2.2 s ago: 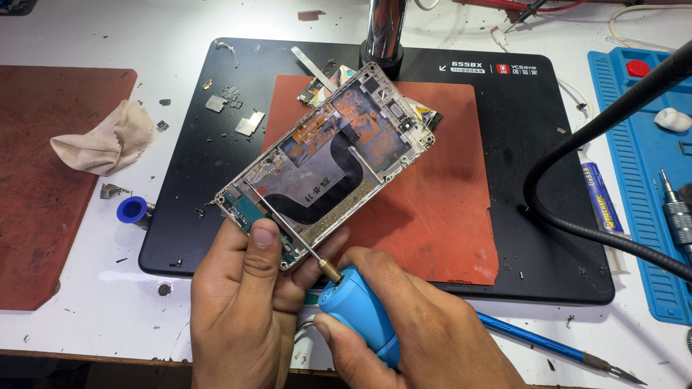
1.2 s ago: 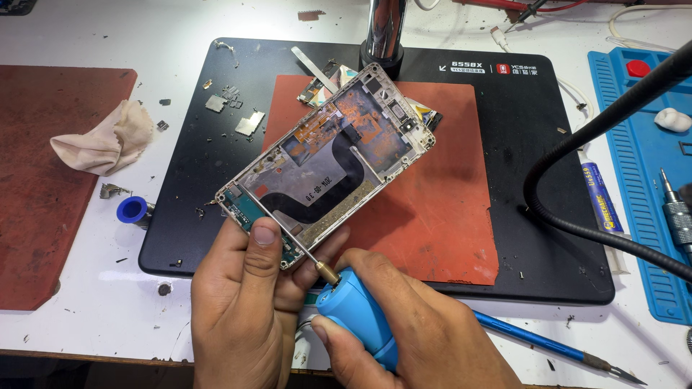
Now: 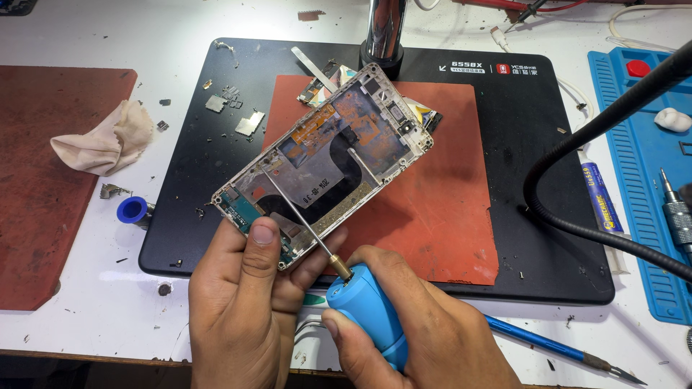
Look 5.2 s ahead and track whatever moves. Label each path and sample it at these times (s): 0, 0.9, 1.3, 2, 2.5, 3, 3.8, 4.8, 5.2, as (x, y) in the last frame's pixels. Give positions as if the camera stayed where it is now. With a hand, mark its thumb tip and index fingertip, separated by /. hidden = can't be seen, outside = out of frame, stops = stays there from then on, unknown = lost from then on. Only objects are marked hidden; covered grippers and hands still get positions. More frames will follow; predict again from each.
smartphone chassis frame: (322, 165) (309, 211) (302, 198) (277, 222) (272, 223) (273, 224) (275, 229) (278, 240) (278, 244)
blue rotary glue remover tool: (364, 308) (362, 313) (373, 311) (387, 298) (386, 300) (384, 298) (385, 295) stops
left hand: (261, 224)/(291, 198) (223, 201)/(269, 175) (199, 161)/(239, 140) (182, 130)/(224, 130) (179, 133)/(227, 134) (183, 136)/(224, 137) (190, 138)/(231, 140) (203, 145)/(244, 145) (206, 145)/(250, 145)
right hand: (332, 327)/(356, 258) (331, 333)/(355, 253) (339, 329)/(360, 264) (362, 320)/(374, 224) (360, 320)/(376, 234) (358, 314)/(379, 237) (358, 314)/(381, 237) (356, 314)/(376, 239) (354, 310)/(375, 240)

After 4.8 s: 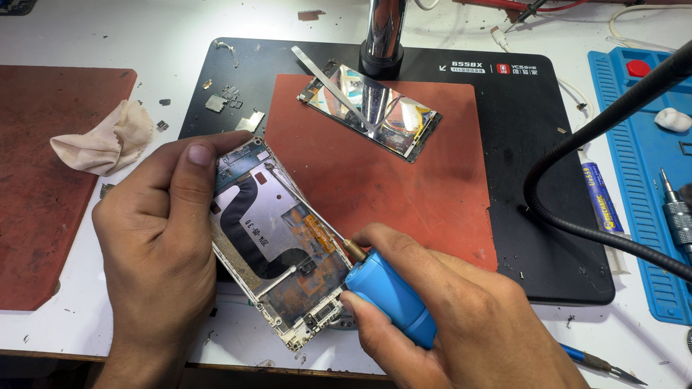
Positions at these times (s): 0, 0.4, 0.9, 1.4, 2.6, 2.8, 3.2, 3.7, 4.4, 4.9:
smartphone chassis frame: (278, 240) (278, 244) (271, 242) (266, 237) (266, 238) (265, 237) (277, 195) (271, 169) (273, 157) (272, 158)
blue rotary glue remover tool: (385, 293) (388, 292) (390, 295) (389, 294) (382, 292) (383, 291) (384, 294) (378, 289) (358, 283) (341, 290)
left hand: (202, 145)/(244, 146) (206, 145)/(249, 146) (194, 145)/(237, 145) (194, 149)/(225, 139) (200, 157)/(225, 144) (195, 153)/(224, 141) (188, 136)/(206, 122) (215, 184)/(215, 164) (201, 183)/(205, 171) (203, 180)/(208, 172)
right hand: (356, 314)/(375, 239) (354, 310)/(374, 240) (357, 313)/(374, 245) (357, 314)/(376, 242) (355, 308)/(376, 234) (355, 307)/(376, 234) (356, 312)/(372, 236) (345, 305)/(370, 234) (325, 293)/(356, 225) (312, 305)/(343, 229)

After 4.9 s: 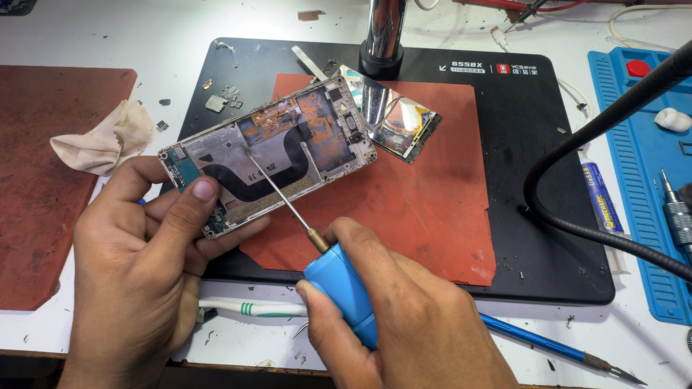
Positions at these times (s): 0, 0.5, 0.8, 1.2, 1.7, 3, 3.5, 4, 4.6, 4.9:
smartphone chassis frame: (272, 157) (267, 154) (268, 157) (268, 156) (262, 151) (235, 141) (223, 134) (245, 128) (258, 178) (271, 176)
blue rotary glue remover tool: (341, 289) (345, 283) (352, 272) (345, 271) (356, 264) (364, 266) (377, 257) (403, 260) (402, 263) (390, 282)
left hand: (203, 179)/(208, 170) (199, 181)/(197, 165) (200, 184)/(200, 169) (200, 183)/(200, 167) (195, 187)/(190, 163) (191, 190)/(161, 186) (171, 184)/(140, 166) (176, 213)/(180, 202) (197, 229)/(202, 205) (212, 235)/(231, 220)
right hand: (312, 303)/(343, 227) (313, 294)/(343, 229) (320, 276)/(354, 212) (312, 278)/(348, 212) (323, 269)/(354, 211) (330, 274)/(350, 214) (339, 262)/(366, 204) (369, 262)/(389, 215) (368, 266)/(388, 210) (357, 307)/(367, 226)

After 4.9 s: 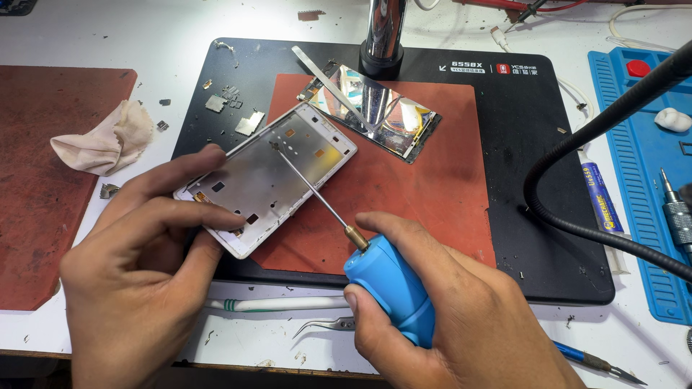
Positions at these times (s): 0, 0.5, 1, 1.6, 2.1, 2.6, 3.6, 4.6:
smartphone chassis frame: (270, 176) (285, 172) (287, 176) (295, 177) (285, 165) (294, 171) (304, 167) (301, 165)
blue rotary glue remover tool: (388, 283) (382, 266) (365, 260) (374, 263) (383, 326) (337, 278) (311, 273) (309, 273)
left hand: (210, 235)/(230, 220) (218, 231)/(217, 157) (202, 190)/(208, 150) (207, 186)/(202, 140) (195, 174)/(166, 133) (209, 175)/(191, 130) (218, 192)/(199, 123) (222, 195)/(200, 122)
right hand: (356, 308)/(366, 227) (350, 279)/(373, 214) (339, 277)/(359, 218) (346, 287)/(356, 212) (358, 341)/(373, 265) (317, 300)/(348, 218) (302, 302)/(323, 217) (301, 305)/(322, 222)

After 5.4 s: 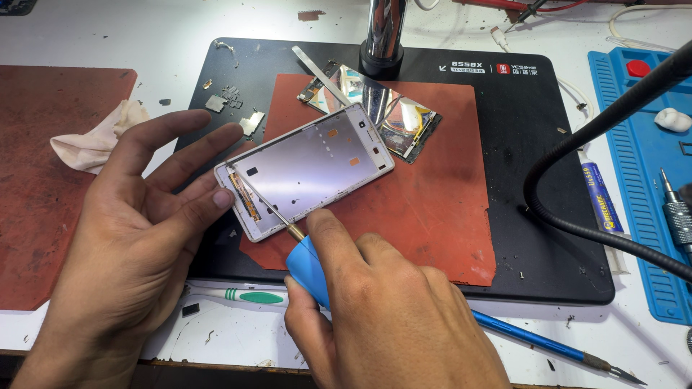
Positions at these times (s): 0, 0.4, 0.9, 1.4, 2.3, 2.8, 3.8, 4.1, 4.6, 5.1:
smartphone chassis frame: (305, 172) (304, 171) (301, 168) (304, 171) (302, 167) (314, 156) (291, 162) (284, 154) (288, 136) (281, 139)
blue rotary glue remover tool: (310, 270) (310, 270) (311, 272) (311, 272) (357, 245) (356, 237) (372, 259) (352, 232) (314, 217) (312, 223)
left hand: (219, 192)/(199, 123) (222, 194)/(198, 123) (219, 194)/(193, 121) (222, 196)/(194, 123) (215, 174)/(201, 126) (278, 216)/(279, 170) (234, 195)/(237, 163) (223, 187)/(229, 161) (223, 155)/(234, 132) (219, 159)/(228, 136)
right hand: (302, 301)/(325, 220) (302, 298)/(325, 219) (304, 301)/(326, 222) (301, 300)/(326, 220) (316, 247)/(343, 191) (318, 238)/(332, 199) (344, 268)/(370, 191) (333, 253)/(350, 174) (300, 243)/(314, 172) (300, 249)/(316, 178)

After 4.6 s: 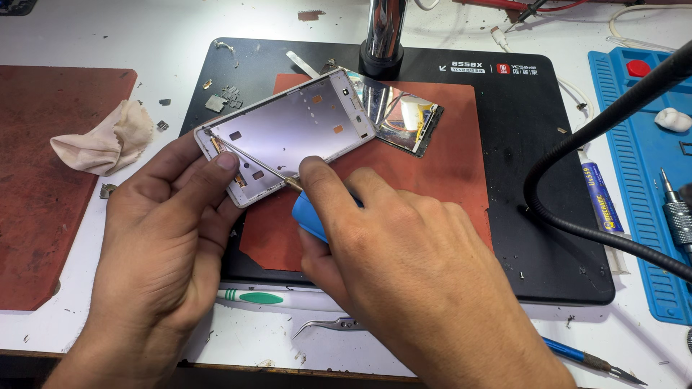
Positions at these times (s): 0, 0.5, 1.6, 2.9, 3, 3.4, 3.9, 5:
smartphone chassis frame: (288, 137) (281, 140) (290, 153) stops
blue rotary glue remover tool: (314, 218) (312, 225) (367, 239) (377, 228) (376, 228) (378, 224) (382, 226) (389, 228)
left hand: (223, 156)/(234, 133) (219, 160)/(228, 137) (248, 115)/(269, 106) (204, 40)/outside (235, 71)/(248, 32) (232, 80)/(229, 40) (239, 75)/(271, 72) (289, 109)/(316, 113)
right hand: (300, 245)/(314, 174) (300, 251)/(316, 179) (331, 257)/(356, 179) (337, 237)/(362, 174) (337, 238)/(360, 172) (339, 235)/(364, 164) (342, 235)/(365, 170) (345, 234)/(370, 172)

